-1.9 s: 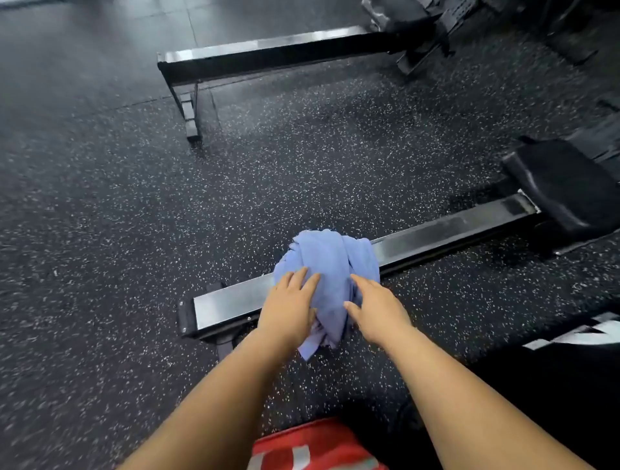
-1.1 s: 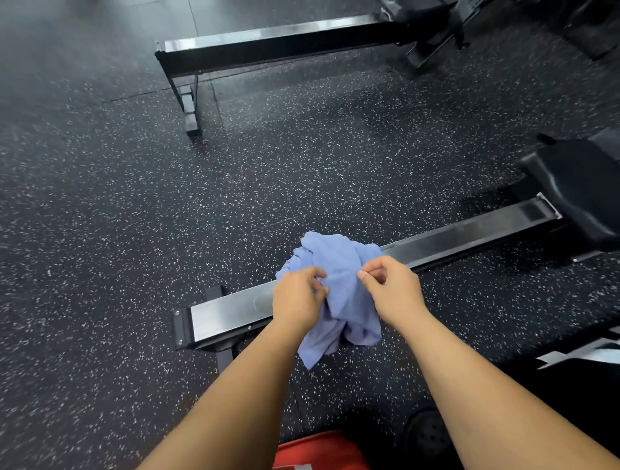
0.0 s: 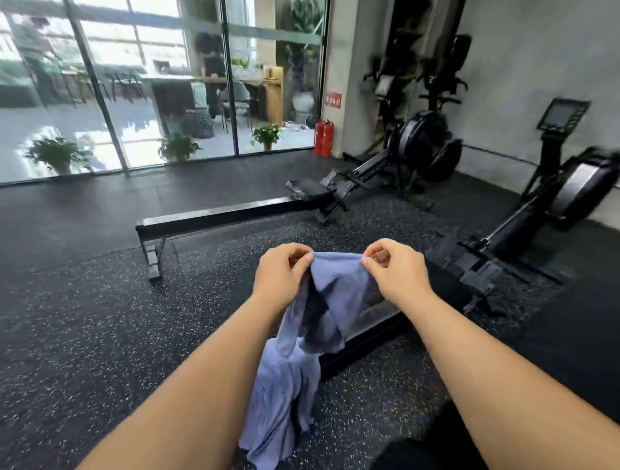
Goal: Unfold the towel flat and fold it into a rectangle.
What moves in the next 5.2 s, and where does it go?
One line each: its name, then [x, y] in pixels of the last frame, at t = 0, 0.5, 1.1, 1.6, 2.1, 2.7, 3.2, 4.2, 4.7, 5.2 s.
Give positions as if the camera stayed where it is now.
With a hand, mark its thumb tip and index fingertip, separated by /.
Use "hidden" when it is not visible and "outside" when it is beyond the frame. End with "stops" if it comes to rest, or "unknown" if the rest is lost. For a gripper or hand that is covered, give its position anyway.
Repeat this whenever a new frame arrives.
light blue towel: [331, 298] [560, 317] outside outside outside outside outside outside outside outside
left hand: [310, 256]/[313, 256] [536, 234]/[542, 232] outside outside outside outside outside outside outside outside
right hand: [364, 261]/[368, 262] outside outside outside outside outside outside outside outside outside

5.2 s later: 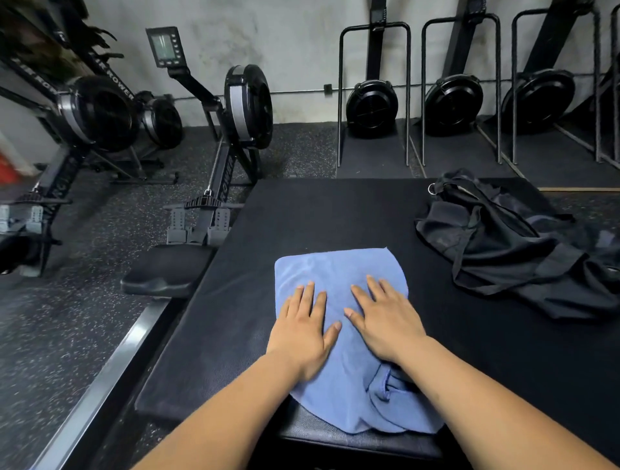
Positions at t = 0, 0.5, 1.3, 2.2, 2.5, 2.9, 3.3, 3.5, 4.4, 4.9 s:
light blue towel: [347, 334] [344, 312] [346, 323] [346, 321] [339, 326] [345, 322] [340, 327] [342, 320] [338, 309] [346, 345]
left hand: [336, 320]/[321, 289] [330, 294]/[321, 269] [322, 365]/[323, 367] [318, 329]/[324, 323] [344, 402]/[336, 384] [287, 333]/[288, 324] [328, 401]/[319, 381] [288, 337]/[280, 350] [292, 337]/[294, 322] [292, 383]/[292, 375]
right hand: [347, 306]/[354, 282] [353, 281]/[362, 264] [383, 365]/[402, 373] [394, 320]/[401, 332] [369, 404]/[371, 369] [413, 324]/[409, 315] [373, 386]/[379, 368] [404, 336]/[415, 347] [383, 335]/[385, 315] [407, 381]/[415, 376]

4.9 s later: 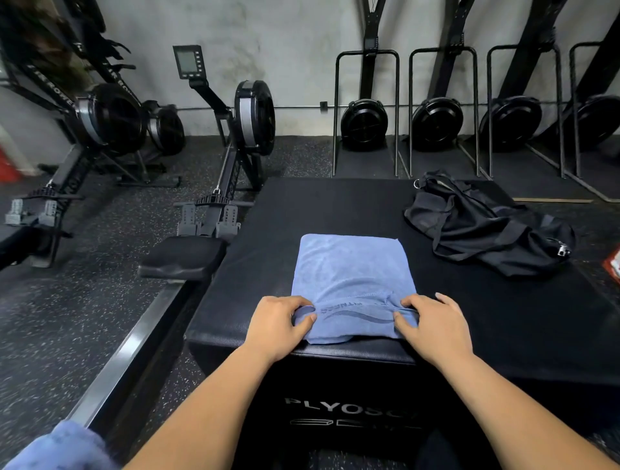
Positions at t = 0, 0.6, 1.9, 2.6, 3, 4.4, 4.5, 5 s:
light blue towel: [353, 288] [359, 293] [355, 292] [356, 291] [359, 283] [365, 237] [365, 244] [357, 225]
left hand: [312, 314]/[312, 310] [301, 299]/[302, 300] [302, 236]/[305, 242] [308, 237]/[307, 237] [306, 229]/[305, 226] [273, 141]/[270, 150] [275, 145]/[270, 154] [263, 146]/[264, 158]
right hand: [399, 314]/[404, 312] [405, 314]/[406, 305] [406, 243]/[405, 247] [405, 241]/[406, 241] [409, 236]/[412, 235] [473, 137]/[473, 145] [465, 145]/[467, 151] [484, 147]/[472, 154]

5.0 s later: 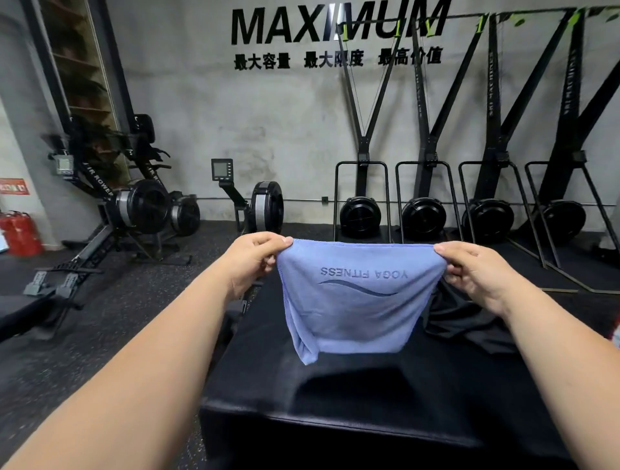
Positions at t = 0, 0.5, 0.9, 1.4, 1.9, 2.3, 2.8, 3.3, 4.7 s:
light blue towel: [355, 298] [354, 377] [355, 367] [349, 357] [356, 361] [355, 360] [354, 360] [352, 363] [354, 355]
left hand: [292, 242]/[290, 249] [296, 300]/[291, 308] [307, 302]/[306, 303] [314, 359]/[313, 350] [312, 397]/[306, 397] [323, 394]/[311, 391] [288, 377]/[296, 373] [291, 396]/[294, 374] [341, 336]/[328, 315]
right hand: [434, 248]/[431, 251] [402, 304]/[404, 305] [397, 305]/[392, 305] [359, 357]/[367, 351] [354, 377]/[364, 361] [353, 378]/[363, 360] [355, 377]/[363, 361] [353, 378]/[363, 359] [361, 331]/[376, 318]

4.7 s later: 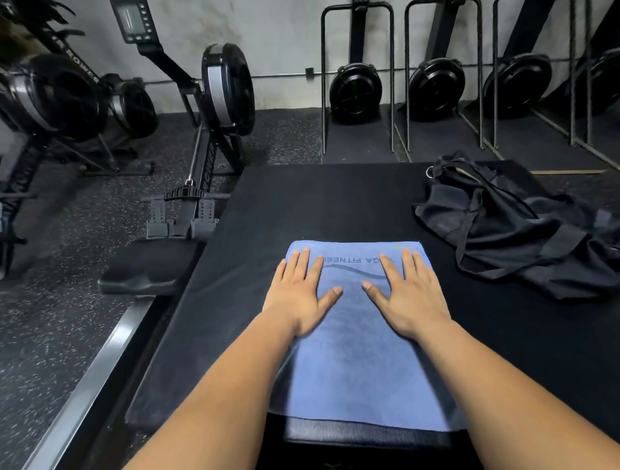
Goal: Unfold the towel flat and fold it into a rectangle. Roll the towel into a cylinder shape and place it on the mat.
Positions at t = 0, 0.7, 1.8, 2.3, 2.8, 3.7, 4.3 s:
light blue towel: [360, 328] [360, 328] [366, 348] [363, 341] [363, 340] [361, 370] [357, 314]
left hand: [338, 289]/[317, 255] [322, 335]/[301, 294] [323, 430]/[319, 387] [300, 404]/[302, 394] [285, 382]/[286, 382] [250, 377]/[256, 380] [271, 268]/[278, 274]
right hand: [368, 281]/[388, 253] [385, 338]/[394, 302] [422, 416]/[429, 420] [425, 399]/[433, 407] [426, 431]/[435, 424] [487, 385]/[488, 376] [435, 275]/[434, 275]

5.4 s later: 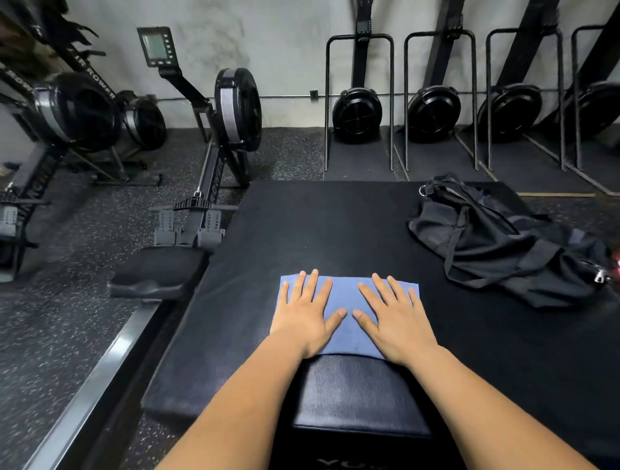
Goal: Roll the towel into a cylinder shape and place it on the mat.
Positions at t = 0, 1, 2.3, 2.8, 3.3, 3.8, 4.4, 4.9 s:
light blue towel: [349, 316] [358, 349] [361, 338] [364, 334] [364, 328] [363, 326] [363, 319] [361, 333]
left hand: [341, 309]/[327, 277] [313, 349]/[308, 315] [334, 403]/[322, 381] [322, 387]/[321, 378] [320, 370]/[317, 370] [317, 370]/[323, 371] [321, 367]/[321, 353] [319, 359]/[310, 370]
right hand: [358, 311]/[364, 284] [330, 341]/[328, 311] [394, 400]/[397, 389] [398, 390]/[404, 384] [409, 379]/[414, 382] [411, 374]/[412, 373] [410, 372]/[412, 361] [406, 367]/[419, 374]

